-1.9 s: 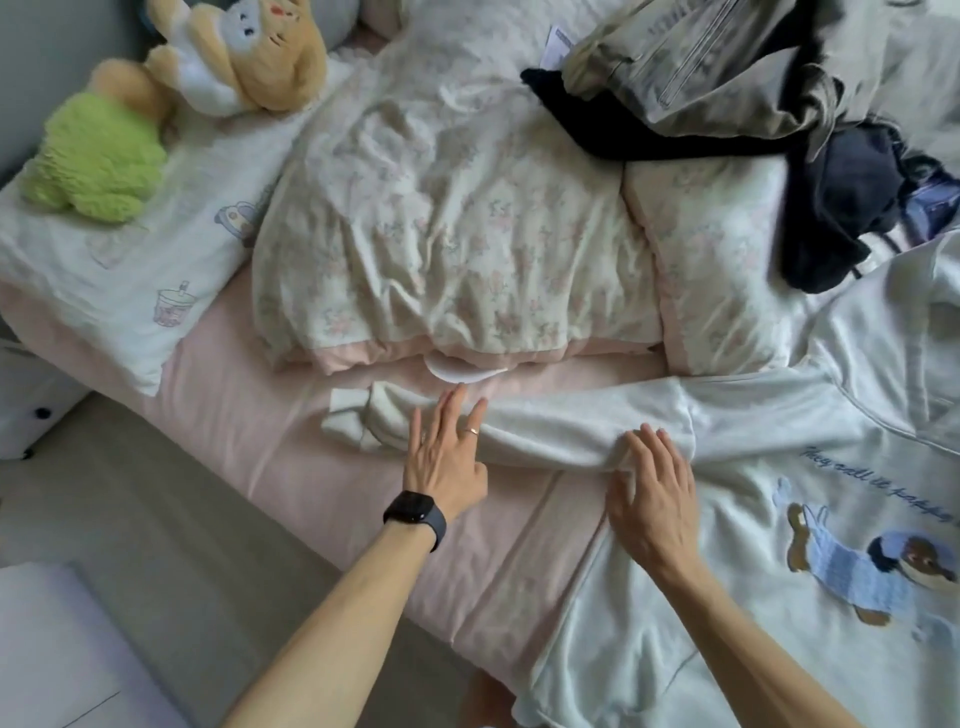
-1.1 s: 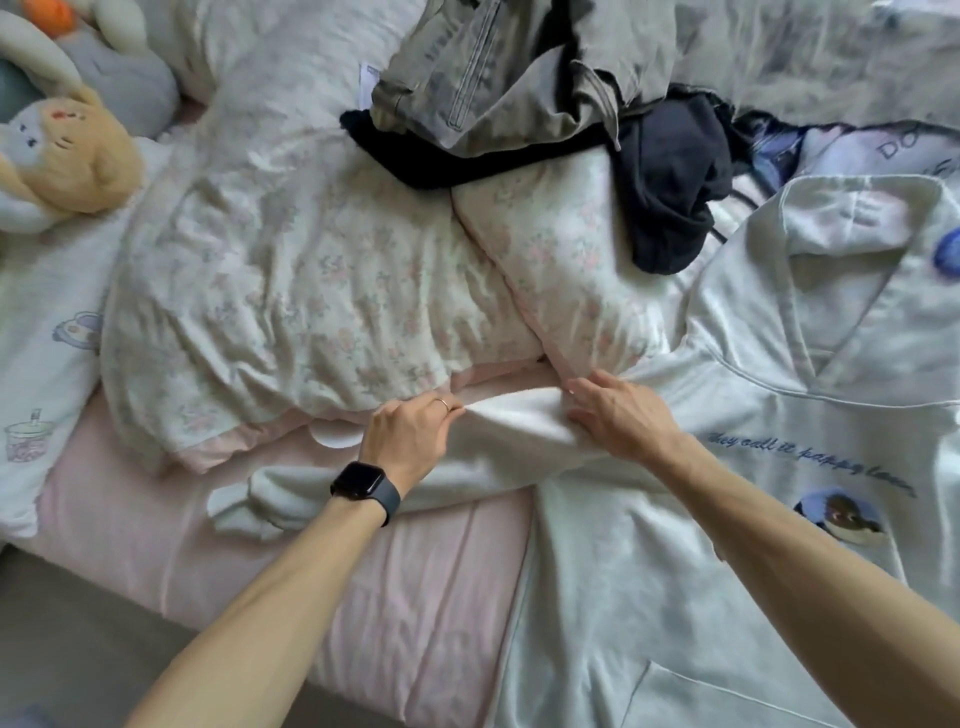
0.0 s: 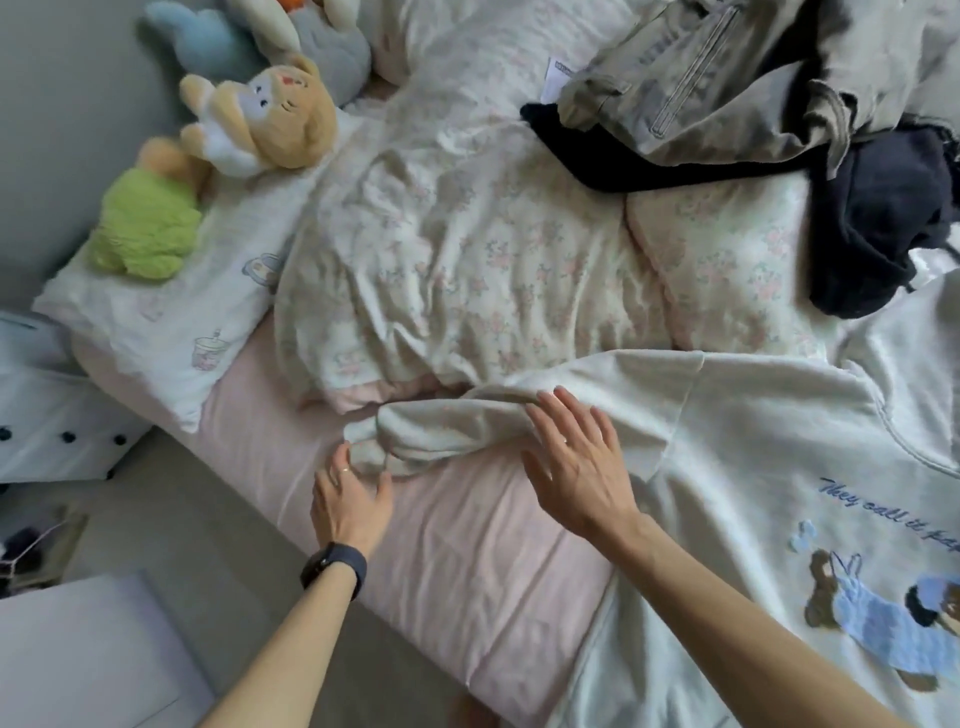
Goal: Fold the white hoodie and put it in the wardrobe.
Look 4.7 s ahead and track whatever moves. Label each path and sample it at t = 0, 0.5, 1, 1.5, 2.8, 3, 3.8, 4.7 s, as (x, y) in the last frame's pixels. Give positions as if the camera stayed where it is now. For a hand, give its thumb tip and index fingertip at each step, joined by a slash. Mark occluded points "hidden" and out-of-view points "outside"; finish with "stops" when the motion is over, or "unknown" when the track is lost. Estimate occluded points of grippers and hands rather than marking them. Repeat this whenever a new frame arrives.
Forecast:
white hoodie with puppy print: (825, 570) (668, 501) (634, 478) (582, 484) (920, 720) (909, 709) (900, 649) (906, 619)
left hand: (389, 479)/(349, 451) (335, 447)/(315, 438) (347, 421)/(326, 406) (312, 400)/(308, 393) outside/(756, 710) outside/(747, 712) (714, 541)/(686, 510) (646, 477)/(641, 463)
right hand: (531, 458)/(536, 409) (463, 395)/(468, 384) (399, 399)/(415, 366) (391, 338)/(402, 338) outside outside (816, 451)/(833, 468) (748, 380)/(785, 374)

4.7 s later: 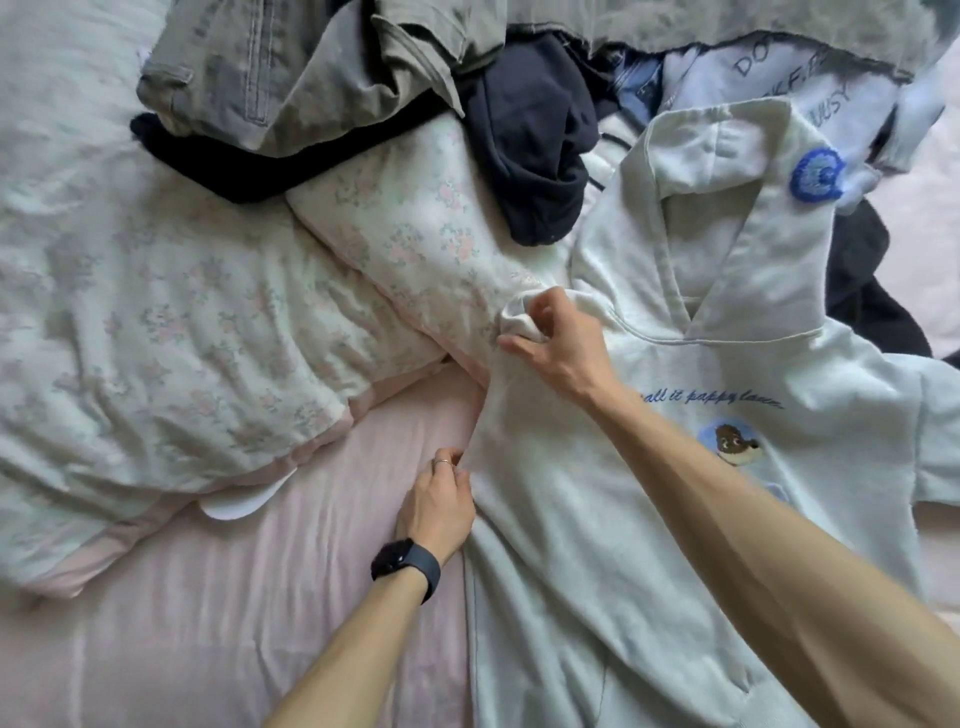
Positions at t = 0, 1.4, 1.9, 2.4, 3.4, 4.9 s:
white hoodie with puppy print: (690, 495) (697, 528) (856, 531) (939, 482) outside (711, 529)
left hand: (463, 467)/(458, 452) (624, 529)/(674, 487) outside outside outside (656, 671)/(661, 636)
right hand: (499, 339)/(528, 318) (704, 654)/(717, 589) outside outside outside (747, 682)/(741, 646)

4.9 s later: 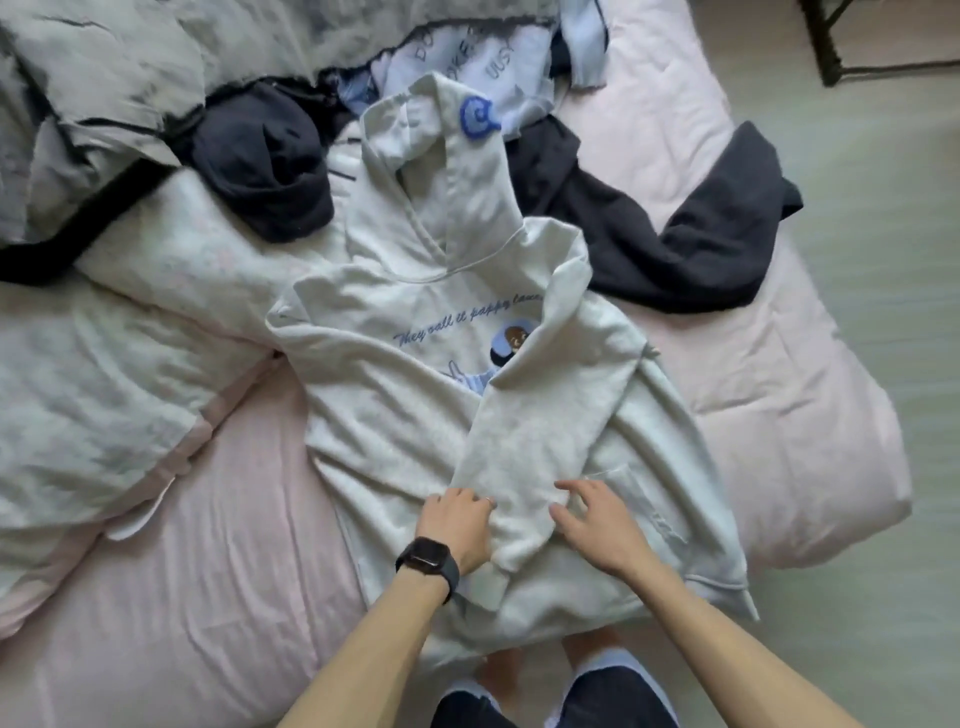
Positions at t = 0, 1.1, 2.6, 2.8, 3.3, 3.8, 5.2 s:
white hoodie with puppy print: (502, 405) (559, 364) (466, 308) (467, 312) (466, 311) (509, 417) (496, 389)
left hand: (479, 523)/(492, 500) (605, 222)/(585, 216) (369, 202)/(352, 186) (375, 195)/(341, 176) (342, 234)/(343, 214) (412, 384)/(403, 363) (461, 319)/(438, 283)
right hand: (552, 506)/(555, 485) (664, 319)/(653, 338) (462, 134)/(482, 93) (466, 131)/(476, 117) (544, 173)/(530, 151) (583, 362)/(583, 338) (523, 300)/(536, 254)

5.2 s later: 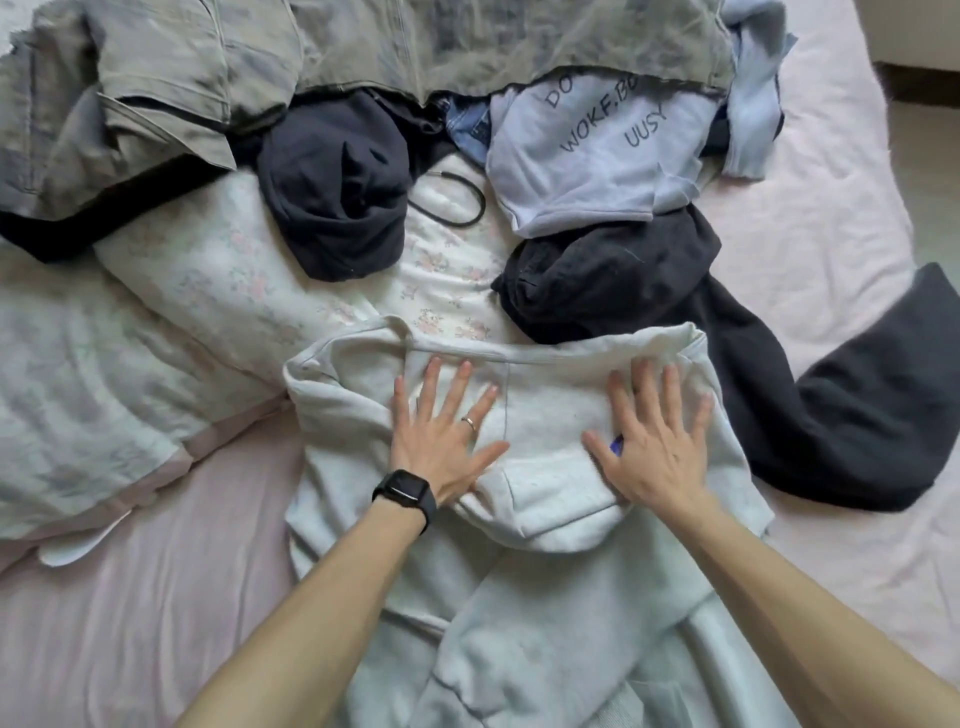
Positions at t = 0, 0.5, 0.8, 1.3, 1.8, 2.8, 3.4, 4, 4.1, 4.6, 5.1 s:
white hoodie with puppy print: (525, 540) (521, 578) (522, 578) (526, 588) (539, 576) (404, 645) (362, 614) (382, 603) (381, 609) (380, 632) (391, 563)
left hand: (506, 438)/(492, 380) (515, 530)/(497, 453) (508, 589)/(494, 511) outside/(680, 632) (783, 713)/(684, 619) outside outside outside outside (276, 727)/(296, 654) (334, 440)/(316, 428)
right hand: (590, 431)/(622, 375) (541, 529)/(556, 471) (599, 616)/(606, 547) (777, 539)/(802, 506) (739, 518)/(740, 503) (321, 537)/(304, 492) outside/(311, 642) outside/(339, 712) outside/(329, 707) (359, 712)/(357, 641) (376, 377)/(392, 343)

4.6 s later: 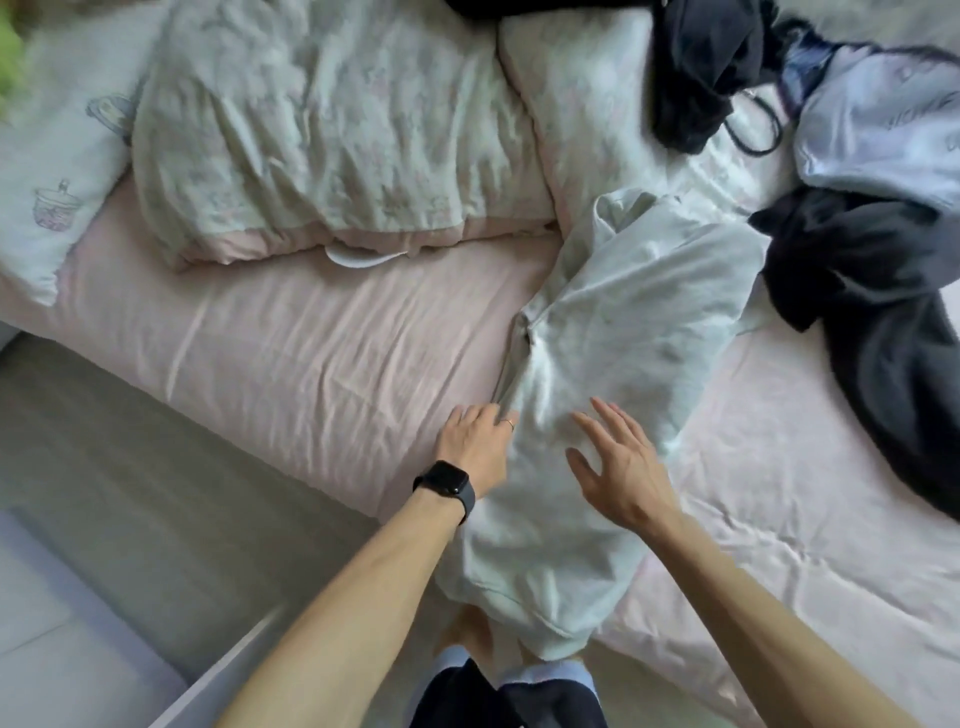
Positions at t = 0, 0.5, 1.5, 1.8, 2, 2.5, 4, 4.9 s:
white hoodie with puppy print: (600, 413) (622, 373) (621, 352) (614, 365) (624, 363) (603, 397) (593, 414) (604, 435)
left hand: (493, 441)/(512, 405) (620, 265)/(593, 253) (654, 240)/(683, 199) (621, 216)/(651, 183) (625, 231)/(650, 189) (589, 339)/(599, 301) (478, 560)/(466, 500) (454, 593)/(470, 583)
right hand: (570, 454)/(575, 413) (679, 232)/(688, 215) (672, 287)/(699, 248) (666, 289)/(704, 264) (678, 293)/(719, 262) (631, 366)/(662, 327) (559, 606)/(596, 573) (580, 650)/(581, 638)

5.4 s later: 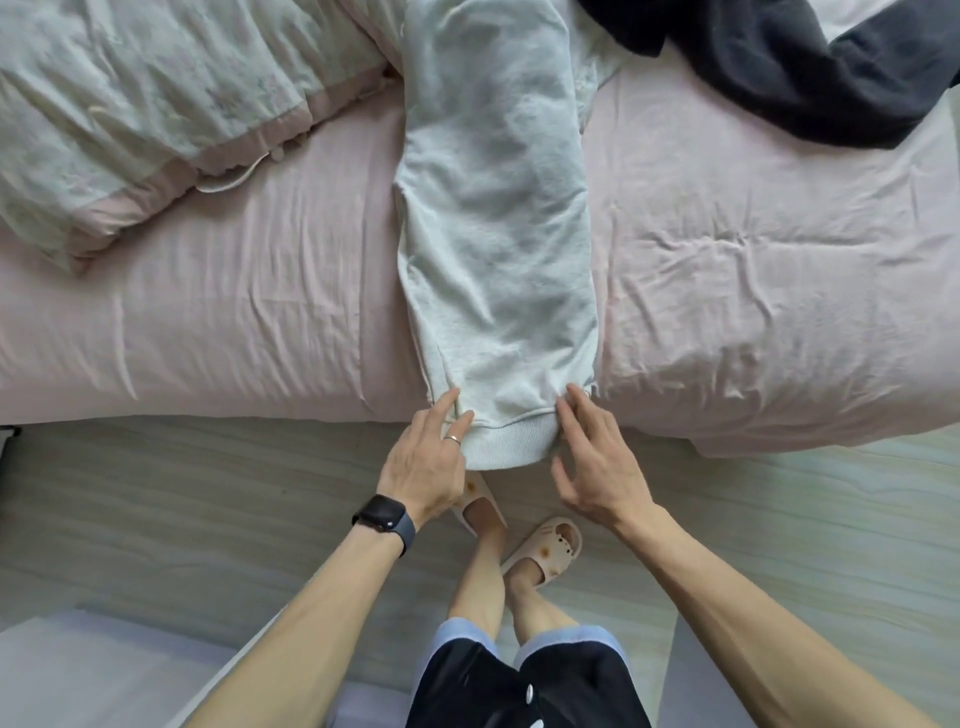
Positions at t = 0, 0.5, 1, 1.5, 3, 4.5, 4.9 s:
white hoodie with puppy print: (498, 210) (497, 224) (497, 219) (511, 341) (505, 228) (505, 204) (506, 229)
left hand: (447, 455)/(461, 417) (433, 421)/(449, 411) (406, 437)/(429, 427) (407, 536)/(448, 512) (438, 158)/(427, 154) (496, 212)/(490, 166) (464, 205)/(462, 169)
right hand: (567, 451)/(568, 399) (582, 414)/(571, 384) (604, 443)/(561, 411) (637, 531)/(575, 511) (582, 133)/(585, 143) (521, 193)/(534, 151) (552, 184)/(566, 146)

